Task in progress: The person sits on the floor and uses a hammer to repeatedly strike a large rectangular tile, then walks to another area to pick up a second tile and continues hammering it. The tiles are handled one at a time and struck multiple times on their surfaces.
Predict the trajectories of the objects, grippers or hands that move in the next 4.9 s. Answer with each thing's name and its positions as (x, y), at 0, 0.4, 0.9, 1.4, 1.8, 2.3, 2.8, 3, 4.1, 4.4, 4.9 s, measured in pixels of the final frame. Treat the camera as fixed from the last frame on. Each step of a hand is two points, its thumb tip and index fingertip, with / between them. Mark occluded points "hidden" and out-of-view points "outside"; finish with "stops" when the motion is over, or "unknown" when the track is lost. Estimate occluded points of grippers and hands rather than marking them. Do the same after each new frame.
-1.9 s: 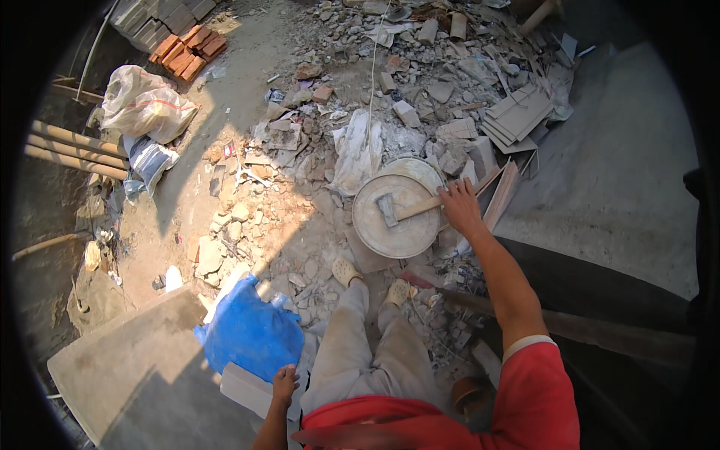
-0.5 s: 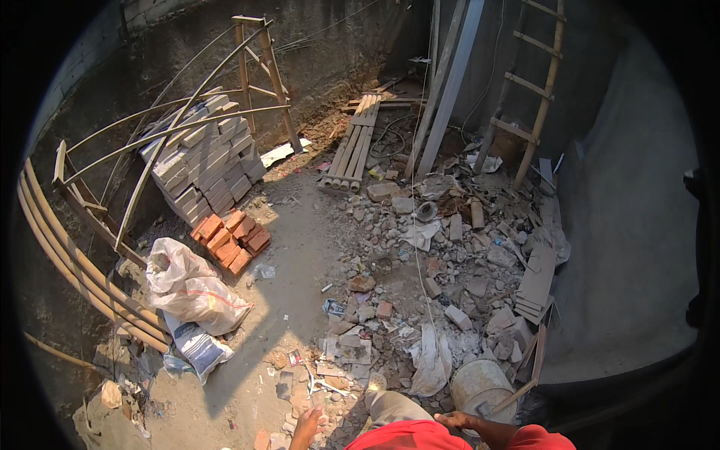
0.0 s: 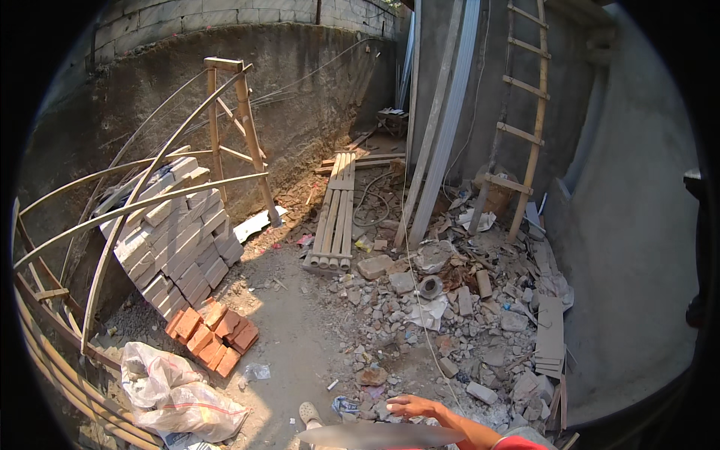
left hand: outside (228, 326)/(230, 332) (278, 277)/(275, 288) (297, 210)/(298, 220) (306, 161)/(306, 169) (317, 155)/(316, 164) (332, 138)/(332, 144) (336, 127)/(334, 132) (389, 125)/(387, 129) (404, 118)/(401, 123) (414, 122)/(410, 126)
right hand: (391, 406)/(389, 405) (371, 401)/(375, 409) (358, 275)/(358, 279) (350, 208)/(351, 212) (350, 205)/(352, 211) (352, 146)/(352, 155) (359, 136)/(360, 142) (366, 130)/(368, 136) (400, 133)/(397, 137) (402, 131)/(398, 136) (433, 122)/(431, 125)

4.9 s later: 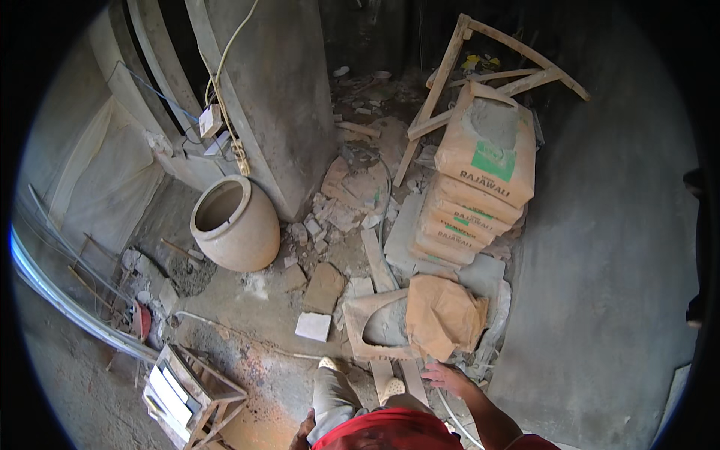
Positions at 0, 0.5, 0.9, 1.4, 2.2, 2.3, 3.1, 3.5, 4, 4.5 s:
left hand: (312, 408)/(318, 415) (253, 294)/(258, 304) (260, 262)/(263, 273) (306, 189)/(307, 195) (339, 144)/(339, 150) (333, 150)/(330, 157) (347, 109)/(347, 113) (359, 93)/(358, 97) (383, 63)/(383, 66) (415, 54)/(416, 56)
right hand: (438, 363)/(426, 367) (386, 323)/(404, 314) (373, 301)/(375, 306) (404, 198)/(409, 202) (340, 240)/(337, 242) (361, 218)/(359, 218) (399, 120)/(399, 124) (414, 95)/(412, 97) (427, 87)/(425, 89) (442, 85)/(443, 86)

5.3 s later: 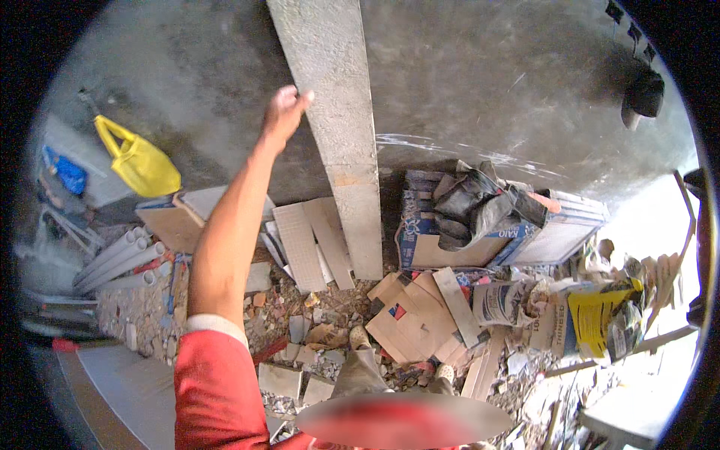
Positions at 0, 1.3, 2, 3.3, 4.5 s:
long rectangular board (plank-like tile): (342, 129) (374, 313) (668, 375) (559, 444) outside
right hand: (479, 413)/(476, 416) outside outside outside unknown

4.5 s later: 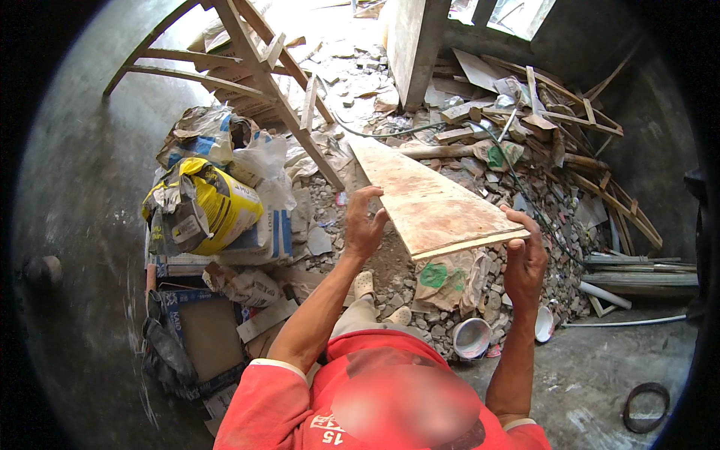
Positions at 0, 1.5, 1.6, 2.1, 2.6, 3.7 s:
long rectangular board (plank-like tile): (428, 202) (391, 197) (390, 198) (394, 194) (393, 189) outside
left hand: (390, 208)/(380, 192) (367, 207)/(349, 191) (367, 205)/(351, 190) (370, 203)/(354, 188) (375, 202)/(351, 183) outside
right hand: (515, 237)/(511, 213) (446, 263)/(468, 236) (448, 269)/(466, 248) (443, 282)/(459, 267) (442, 278)/(455, 264) (449, 217)/(453, 222)

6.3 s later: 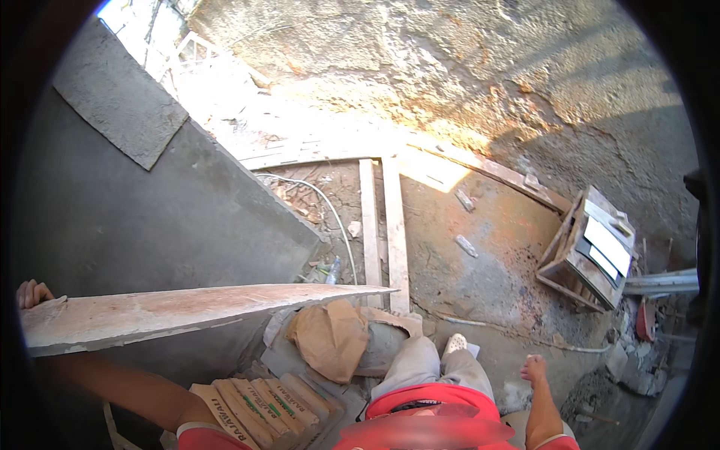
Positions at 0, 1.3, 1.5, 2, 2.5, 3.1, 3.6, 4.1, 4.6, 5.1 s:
long rectangular board (plank-like tile): (180, 312) (213, 87) (216, 92) (212, 89) (189, 87) (165, 105) (153, 117) (145, 126) (136, 135) (137, 151)
right hand: (528, 357)/(527, 359) (417, 132)/(422, 135) (383, 104)/(387, 107) (372, 119)/(374, 122) (308, 79)/(312, 81) (274, 102)/(276, 103) (254, 108)/(255, 108) (220, 118)/(221, 118) (210, 125)/(211, 126) (200, 136)/(200, 136)

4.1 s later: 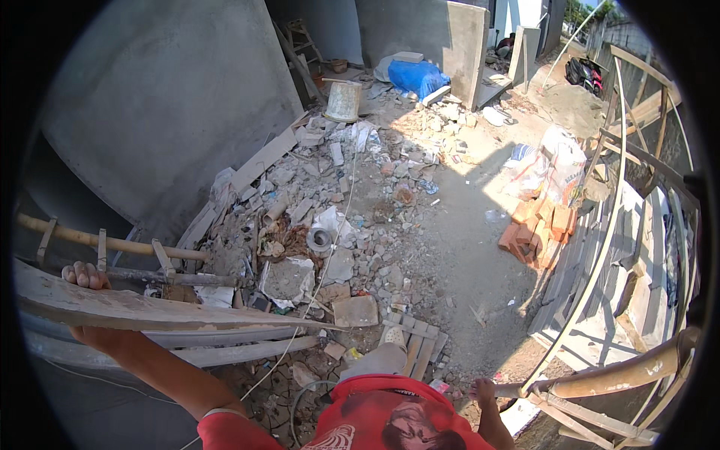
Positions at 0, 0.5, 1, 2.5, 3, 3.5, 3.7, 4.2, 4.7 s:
wooden-handled hammer: (340, 81) (340, 81) (340, 81) (340, 81) (340, 81) (336, 84) (336, 89) (341, 91) (369, 60)
long rectangular board (plank-like tile): (158, 315) (242, 147) (320, 115) (362, 37) (353, 45) (383, 57) (389, 51) (393, 48) (377, 44)
left hand: (64, 288)/(74, 277) (168, 94)/(182, 96) (280, 42)/(264, 39) (357, 8)/(342, 13) (344, 15)/(335, 20) (372, 12)/(371, 14) (383, 9)/(382, 10) (388, 12)/(388, 14) (381, 6)/(378, 11)
right hand: (478, 380)/(475, 381) (481, 334)/(480, 336) (507, 238)/(507, 240) (459, 86)/(459, 89) (388, 79)/(387, 81) (342, 86)/(342, 92) (340, 91)/(342, 96) (345, 91)/(346, 94) (361, 64)/(357, 66)

